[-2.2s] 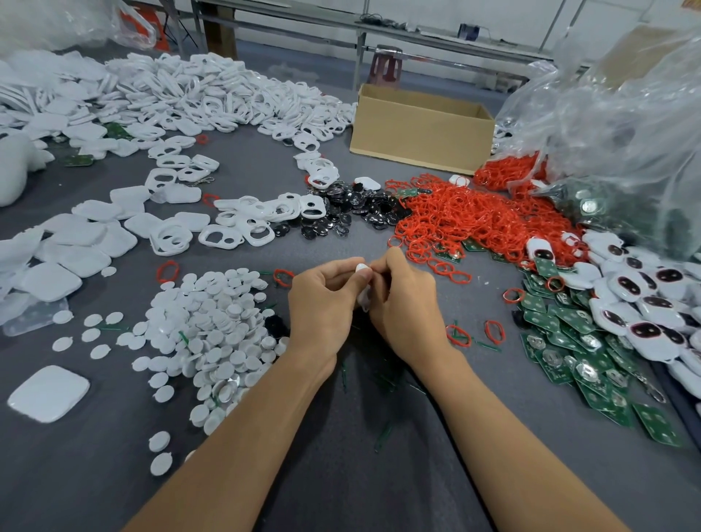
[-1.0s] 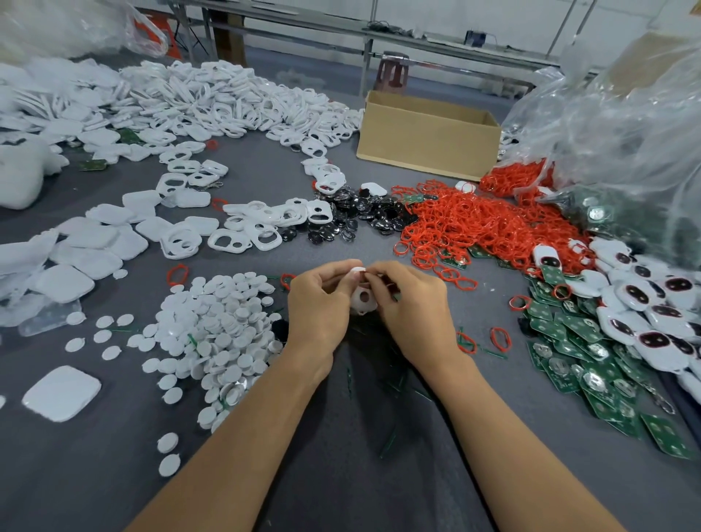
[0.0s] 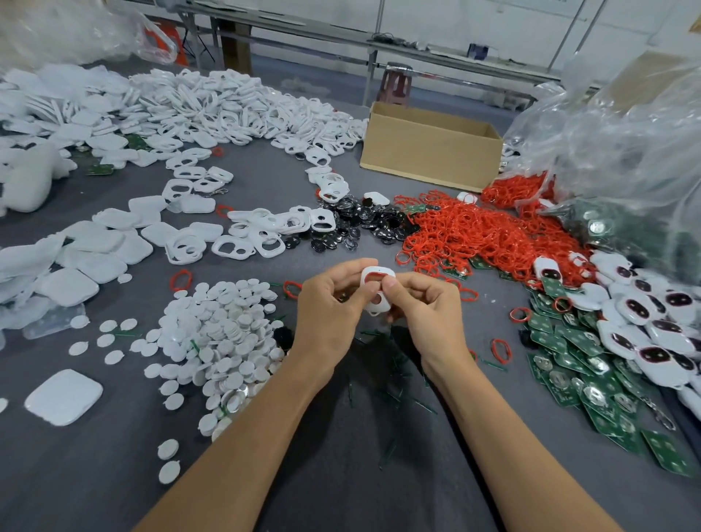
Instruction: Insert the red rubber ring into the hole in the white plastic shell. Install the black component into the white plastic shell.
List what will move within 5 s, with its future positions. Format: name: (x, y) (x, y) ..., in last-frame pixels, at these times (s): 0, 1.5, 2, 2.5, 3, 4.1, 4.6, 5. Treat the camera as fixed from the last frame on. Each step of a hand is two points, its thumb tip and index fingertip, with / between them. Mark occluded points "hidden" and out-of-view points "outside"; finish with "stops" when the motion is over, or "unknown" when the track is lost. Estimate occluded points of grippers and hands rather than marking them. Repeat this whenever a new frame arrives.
white plastic shell with holes: (377, 290) (355, 279) (371, 281) (369, 284) (378, 280) hidden hidden hidden
red rubber ring: (376, 277) (355, 269) (371, 271) (371, 273) (381, 269) hidden hidden hidden
left hand: (374, 282)/(382, 261) (348, 268)/(354, 259) (369, 273)/(372, 259) (367, 275)/(369, 259) (370, 274)/(375, 257) (351, 299)/(362, 293) unknown
right hand: (385, 280)/(375, 285) (389, 266)/(377, 263) (387, 275)/(373, 266) (377, 276)/(374, 263) (392, 272)/(378, 276) (308, 280)/(284, 279) (274, 292)/(259, 304) (273, 274)/(268, 284)

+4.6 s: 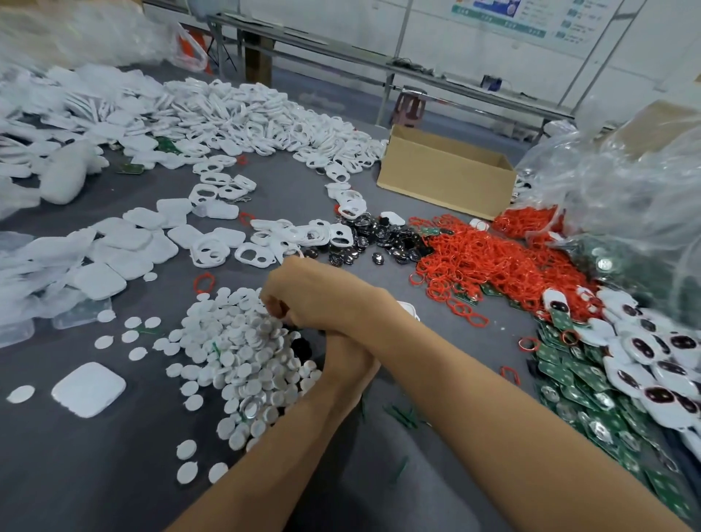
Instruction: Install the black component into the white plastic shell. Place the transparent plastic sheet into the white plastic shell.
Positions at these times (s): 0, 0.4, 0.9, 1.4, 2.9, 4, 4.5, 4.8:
white plastic shell with holes: hidden hidden (388, 310) (393, 315) (412, 312) (411, 312) (405, 309) (402, 308)
black oval component: hidden hidden (380, 312) (385, 315) (403, 311) (403, 312) (397, 309) (393, 308)
small white round button: hidden hidden (405, 306) (401, 314) (419, 311) (417, 311) (412, 309) (408, 308)
transparent plastic sheet: hidden hidden hidden hidden hidden hidden (318, 260) (395, 267)
right hand: (295, 302)/(279, 313) (297, 286)/(291, 294) (406, 305)/(400, 305) (408, 312)/(397, 310) (437, 270)/(428, 266) (84, 296)/(91, 297) (332, 239)/(331, 248) (403, 276)/(410, 248)

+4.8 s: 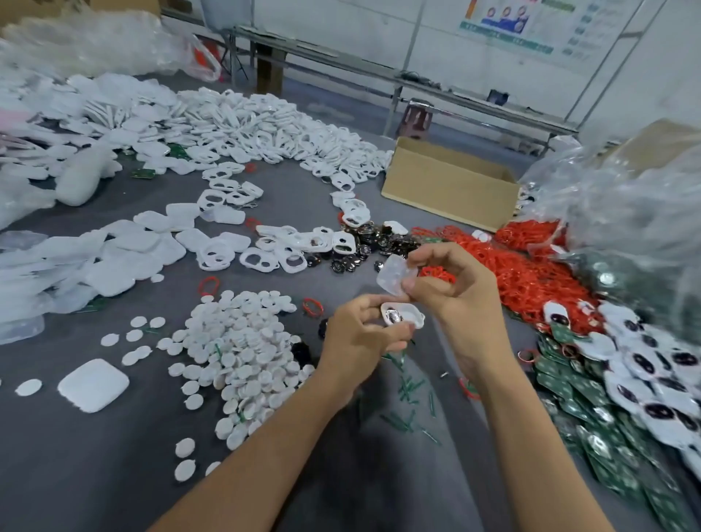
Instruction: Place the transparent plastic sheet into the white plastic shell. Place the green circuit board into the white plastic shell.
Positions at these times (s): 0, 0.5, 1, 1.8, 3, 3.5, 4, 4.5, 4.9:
transparent plastic sheet: (395, 275) (410, 285) (417, 317) (414, 312) (403, 314) (405, 312) (400, 313) (400, 315) (406, 317)
right hand: (404, 285)/(410, 257) (416, 289)/(418, 265) (414, 302)/(406, 300) (424, 293)/(412, 292) (424, 311)/(395, 306) (435, 314)/(433, 311) (409, 316)/(407, 313) (413, 317)/(411, 317) (418, 305)/(411, 306)

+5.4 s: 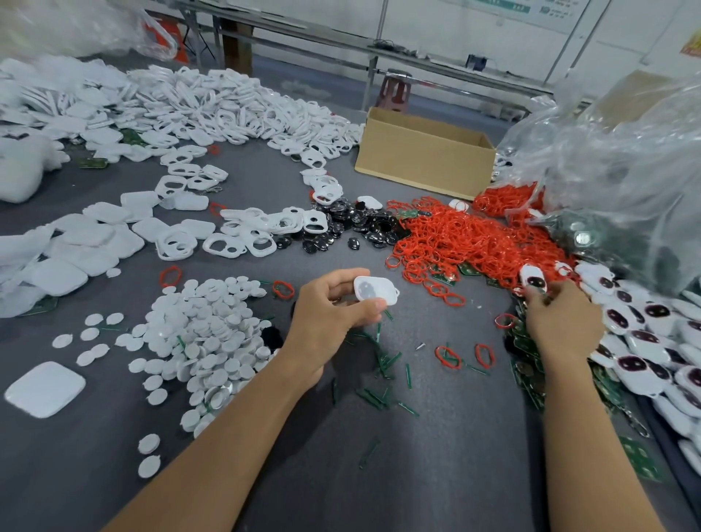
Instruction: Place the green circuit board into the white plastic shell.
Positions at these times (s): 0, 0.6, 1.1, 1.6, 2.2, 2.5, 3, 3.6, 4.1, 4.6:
green circuit board: hidden (537, 290) (529, 276) (384, 266) (369, 281) (370, 282) (430, 281) (438, 312) (439, 311) (453, 303)
right hand: (532, 289)/(552, 290) (530, 303)/(535, 287) (532, 263)/(527, 255) (388, 270)/(393, 257) (376, 278)/(378, 270) (379, 279)/(379, 270) (427, 277)/(429, 265) (437, 317)/(443, 311) (437, 313)/(446, 309) (451, 306)/(455, 302)

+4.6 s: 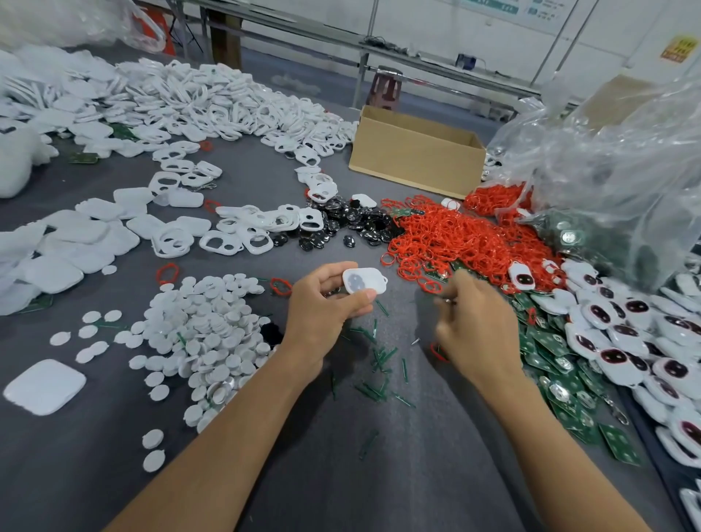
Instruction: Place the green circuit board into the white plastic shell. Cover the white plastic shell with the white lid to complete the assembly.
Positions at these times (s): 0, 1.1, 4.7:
green circuit board: (447, 299) (364, 280) (364, 284)
left hand: (374, 295)/(361, 267) (376, 299)/(366, 269) (369, 299)/(362, 283)
right hand: (444, 302)/(449, 298) (366, 265)/(363, 262) (346, 268)/(345, 239)

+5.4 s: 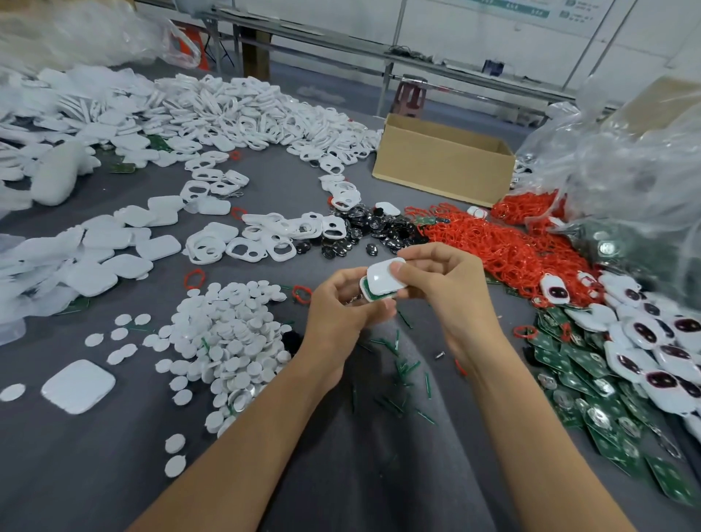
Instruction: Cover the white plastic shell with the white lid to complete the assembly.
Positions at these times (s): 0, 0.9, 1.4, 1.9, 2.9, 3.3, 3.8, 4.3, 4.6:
white plastic shell with holes: (379, 290) (385, 292) (395, 305) (388, 297) (385, 295) (383, 273) (382, 285) (383, 290) (385, 291)
white plastic lid: (387, 276) (386, 288) (395, 301) (388, 294) (385, 293) (383, 271) hidden hidden hidden
left hand: (393, 308)/(377, 275) (383, 289)/(382, 275) (393, 306)/(395, 287) (381, 283)/(386, 278) (375, 285)/(381, 292) (367, 266)/(380, 280) (377, 289)/(377, 263) (368, 284)/(375, 265) (370, 285)/(375, 265)
right hand: (392, 268)/(397, 258) (392, 278)/(393, 269) (401, 299)/(394, 289) (393, 291)/(391, 279) (388, 284)/(386, 293) (389, 273)/(381, 266) (391, 293)/(392, 272) (382, 300)/(373, 288) (384, 301)/(375, 288)

